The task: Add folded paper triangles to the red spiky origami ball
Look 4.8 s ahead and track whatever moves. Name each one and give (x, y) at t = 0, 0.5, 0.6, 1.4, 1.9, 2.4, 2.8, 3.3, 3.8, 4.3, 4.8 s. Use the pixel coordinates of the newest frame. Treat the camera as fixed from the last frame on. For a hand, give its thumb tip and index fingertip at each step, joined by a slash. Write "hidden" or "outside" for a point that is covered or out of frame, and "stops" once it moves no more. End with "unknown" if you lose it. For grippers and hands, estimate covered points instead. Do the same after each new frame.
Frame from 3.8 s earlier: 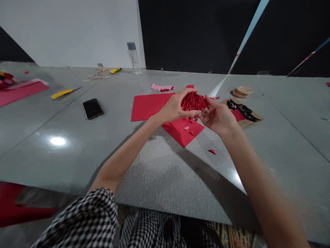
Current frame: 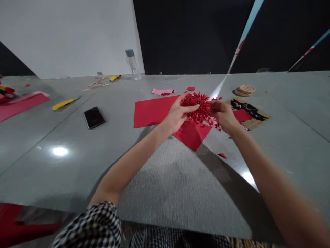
red spiky origami ball: (197, 107) (199, 103) (202, 108) (202, 105) (202, 106) (200, 104) (201, 107) (200, 104) (199, 105) (204, 103) (205, 106)
left hand: (200, 105)/(192, 93) (198, 111)/(201, 88) (199, 115)/(209, 91) (200, 104)/(199, 101) (198, 104)/(197, 97) (193, 103)/(197, 95) (193, 105)/(200, 95) (199, 98)/(198, 92) (196, 99)/(202, 94) (197, 103)/(206, 81) (189, 106)/(206, 90)
right hand: (205, 112)/(207, 107) (214, 94)/(201, 116) (214, 94)/(203, 113) (202, 102)/(201, 105) (203, 105)/(201, 108) (202, 106)/(199, 106) (204, 107)/(200, 112) (205, 100)/(202, 104) (204, 103)/(201, 102) (211, 104)/(207, 95) (215, 105)/(209, 97)

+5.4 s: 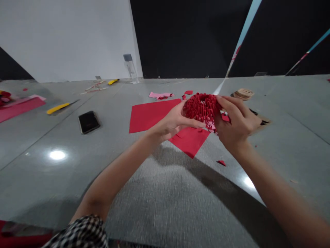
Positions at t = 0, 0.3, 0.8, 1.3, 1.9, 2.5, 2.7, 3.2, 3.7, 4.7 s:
red spiky origami ball: (201, 107) (199, 108) (197, 102) (196, 105) (192, 112) (193, 113) (194, 109) (200, 112) (197, 112) (197, 113)
left hand: (206, 124)/(207, 103) (206, 114)/(194, 90) (205, 114)/(194, 88) (195, 96)/(192, 90) (194, 96)/(189, 96) (197, 97)/(197, 102) (200, 108)/(198, 103) (200, 108)/(198, 104) (202, 107)/(202, 107) (205, 118)/(203, 107)
right hand: (218, 105)/(212, 98) (219, 107)/(211, 95) (218, 91)/(216, 105) (206, 103)/(216, 110) (196, 110)/(212, 118) (199, 107)/(212, 116) (204, 102)/(214, 112) (208, 97)/(220, 112) (206, 102)/(209, 107) (208, 100)/(212, 107)

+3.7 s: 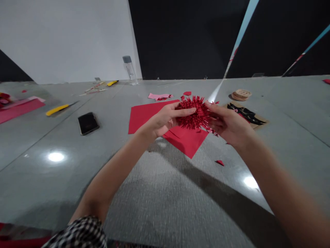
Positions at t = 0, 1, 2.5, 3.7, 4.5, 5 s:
red spiky origami ball: (194, 113) (194, 114) (186, 135) (187, 135) (178, 136) (174, 138)
left hand: (198, 108)/(199, 108) (201, 119)/(199, 108) (191, 136)/(190, 130) (193, 138)/(192, 130) (172, 129)/(176, 130) (174, 141)/(167, 124)
right hand: (203, 103)/(206, 108) (204, 101)/(209, 108) (204, 111)/(207, 110) (194, 121)/(198, 121) (209, 149)/(214, 142) (209, 138)/(209, 132)

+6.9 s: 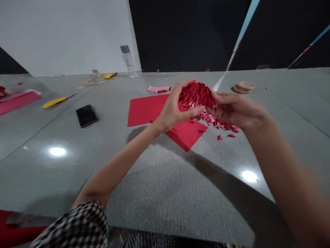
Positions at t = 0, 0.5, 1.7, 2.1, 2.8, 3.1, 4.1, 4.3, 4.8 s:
left hand: (206, 107)/(199, 81) (204, 108)/(198, 82) (201, 117)/(197, 84) (201, 118)/(198, 82) (191, 108)/(192, 81) (189, 105)/(191, 81) (196, 115)/(195, 79) (196, 115)/(196, 79) (193, 111)/(196, 79)
right hand: (206, 94)/(209, 93) (205, 94)/(207, 95) (204, 96)/(208, 97) (205, 96)/(207, 96) (205, 96)/(209, 93) (206, 90)/(209, 91) (202, 98)/(206, 95) (200, 101)/(205, 97) (198, 102)/(202, 100)

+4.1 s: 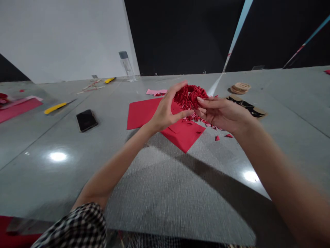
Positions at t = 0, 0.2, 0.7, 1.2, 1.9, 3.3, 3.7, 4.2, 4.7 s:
red spiky origami ball: (190, 98) (189, 98) (189, 99) (190, 99) (189, 95) (182, 99) stops
left hand: (191, 117)/(188, 83) (191, 117)/(189, 83) (188, 114)/(190, 83) (190, 112)/(192, 82) (185, 96)/(186, 96) (188, 100)/(186, 99) stops

